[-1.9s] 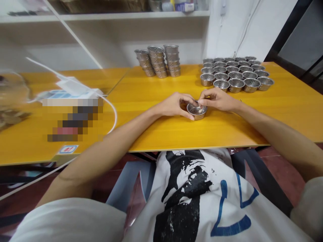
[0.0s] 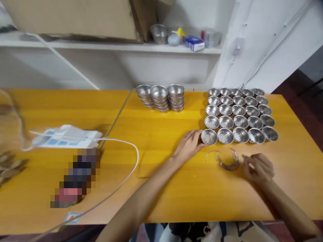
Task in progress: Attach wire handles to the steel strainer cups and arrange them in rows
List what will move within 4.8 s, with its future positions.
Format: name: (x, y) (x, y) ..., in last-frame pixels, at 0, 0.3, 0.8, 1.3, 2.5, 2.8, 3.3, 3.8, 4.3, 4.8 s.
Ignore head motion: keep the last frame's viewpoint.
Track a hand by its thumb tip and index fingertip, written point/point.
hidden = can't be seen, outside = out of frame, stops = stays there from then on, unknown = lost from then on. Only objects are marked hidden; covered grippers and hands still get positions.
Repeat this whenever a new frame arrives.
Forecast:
perforated steel strainer cup: (176, 91) (176, 91) (176, 91) (176, 91) (178, 88) (173, 76) (186, 139) (191, 145) (191, 145) (193, 150)
left hand: (207, 142)/(205, 132) (206, 145)/(203, 136) (191, 139)/(194, 137) (183, 137)/(186, 136) (183, 89)/(177, 91) (181, 85)/(176, 85) (187, 146)/(183, 146) (191, 153)/(188, 152) (192, 153)/(188, 152) (195, 162)/(188, 154)
right hand: (241, 159)/(236, 158) (254, 146)/(254, 145) (224, 177)/(215, 167) (215, 178)/(205, 168) (219, 168)/(214, 172) (221, 161)/(215, 158) (218, 163)/(211, 162) (222, 165)/(213, 164) (224, 163)/(215, 159) (229, 152)/(222, 150)

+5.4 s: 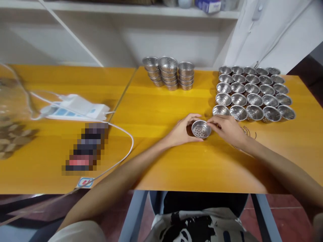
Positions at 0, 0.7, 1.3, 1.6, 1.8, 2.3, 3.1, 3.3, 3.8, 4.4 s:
curved wire handle: (207, 123) (204, 122) (204, 122) (202, 124) (204, 128) (202, 130) (198, 130) stops
left hand: (204, 143)/(201, 118) (205, 142)/(204, 120) (205, 140)/(205, 129) (204, 139)/(207, 127) (204, 139)/(207, 126) (205, 141)/(206, 127) (201, 139)/(202, 128) stops
right hand: (207, 123)/(205, 126) (206, 118)/(204, 118) (205, 116)/(203, 117) (201, 126)/(202, 129) (204, 139)/(199, 130) (201, 137)/(205, 133) (199, 134)/(207, 128) stops

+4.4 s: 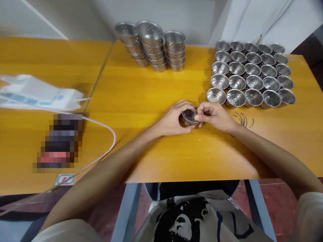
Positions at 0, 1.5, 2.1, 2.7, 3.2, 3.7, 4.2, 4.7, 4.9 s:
perforated steel strainer cup: (190, 117) (191, 118) (191, 117) (192, 118) (192, 117) (191, 117) (190, 108) (192, 110) (194, 109)
left hand: (193, 126)/(196, 114) (193, 127)/(196, 116) (193, 127)/(196, 114) (193, 126)/(196, 113) (194, 127)/(196, 113) (193, 126)/(196, 112) (196, 120)/(189, 102) (197, 119)/(193, 101) (199, 117)/(198, 101)
right hand: (192, 121)/(200, 116) (190, 122)/(201, 117) (191, 123)/(201, 117) (192, 122)/(202, 118) (193, 123)/(201, 119) (194, 122)/(201, 118) (197, 108)/(201, 94) (194, 111)/(191, 100) (195, 108)/(194, 97)

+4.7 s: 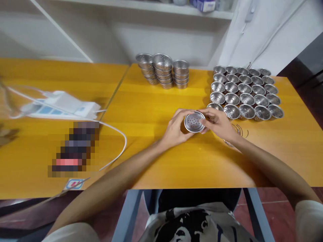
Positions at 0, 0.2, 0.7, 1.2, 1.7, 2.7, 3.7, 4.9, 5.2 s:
perforated steel strainer cup: (194, 122) (196, 120) (202, 78) (205, 71) (208, 71) stops
perforated steel strainer cup: (181, 67) (181, 67) (181, 67) (181, 67) (181, 67) (198, 119) (207, 128) (206, 131) (208, 140)
curved wire handle: hidden hidden hidden hidden hidden (222, 132) (223, 132) (221, 131) (212, 130)
left hand: (198, 130)/(195, 114) (200, 127)/(199, 114) (205, 82)/(202, 77) (207, 77)/(204, 68) (206, 79)/(204, 71) (197, 128)/(192, 125) (206, 140)/(205, 119) (201, 141)/(207, 119) (202, 148)/(211, 128)
right hand: (196, 123)/(194, 113) (197, 120)/(196, 110) (235, 128)/(230, 130) (231, 135)/(225, 141) (230, 134)/(222, 139) (230, 129)/(226, 127) (224, 118)/(221, 119) (228, 124)/(224, 123) (219, 131)/(215, 128)

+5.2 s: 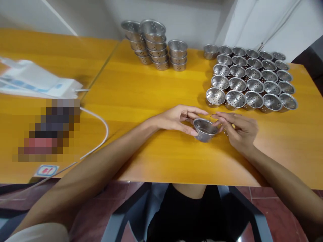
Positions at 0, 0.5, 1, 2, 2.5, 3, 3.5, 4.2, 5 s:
perforated steel strainer cup: (216, 97) (216, 97) (216, 97) (216, 97) (216, 97) (214, 100) (212, 104) (215, 97) (218, 98)
perforated steel strainer cup: (205, 130) (206, 126) (207, 123) (208, 123) (205, 121) (207, 130) (207, 129) (199, 120) (206, 128)
curved wire handle: (211, 117) (215, 115) (213, 111) (211, 109) (204, 102) (204, 112) (205, 111) (198, 100) (207, 119)
left hand: (197, 139)/(210, 116) (198, 137)/(208, 115) (203, 136)/(207, 113) (203, 136)/(201, 118) (202, 134)/(209, 114) (201, 139)/(213, 124) (203, 138)/(214, 125) (196, 131)/(203, 114) (201, 138)/(210, 125)
right hand: (220, 119)/(214, 115) (221, 113)/(217, 111) (220, 111)/(215, 111) (219, 110)/(212, 111) (217, 116)/(209, 116) (219, 113)/(212, 100) (215, 113)/(208, 104) (218, 106)/(212, 102) (216, 123)/(208, 122)

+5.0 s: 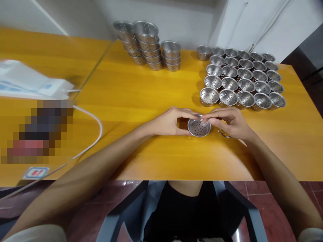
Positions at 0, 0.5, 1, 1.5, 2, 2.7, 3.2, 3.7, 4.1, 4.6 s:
perforated steel strainer cup: (199, 126) (196, 123) (194, 122) stops
curved wire handle: (200, 118) (199, 120) (201, 122) (200, 121) (204, 111) (203, 117) (203, 118) (202, 116) (198, 118) (198, 117)
left hand: (194, 136)/(203, 123) (194, 133)/(196, 119) (196, 136)/(199, 117) (195, 136)/(198, 115) (194, 137)/(196, 115) (194, 137)/(195, 116) (195, 138)/(199, 121) (198, 134)/(201, 118) (197, 134)/(199, 119) (198, 134)/(198, 119)
right hand: (207, 121)/(200, 121) (205, 125)/(204, 123) (200, 125)/(205, 124) (205, 125)/(204, 129) (217, 113)/(214, 126) (209, 120)/(213, 131) (207, 124)/(207, 129) (209, 113)/(209, 124) (196, 123)/(204, 130) (197, 122)/(205, 131)

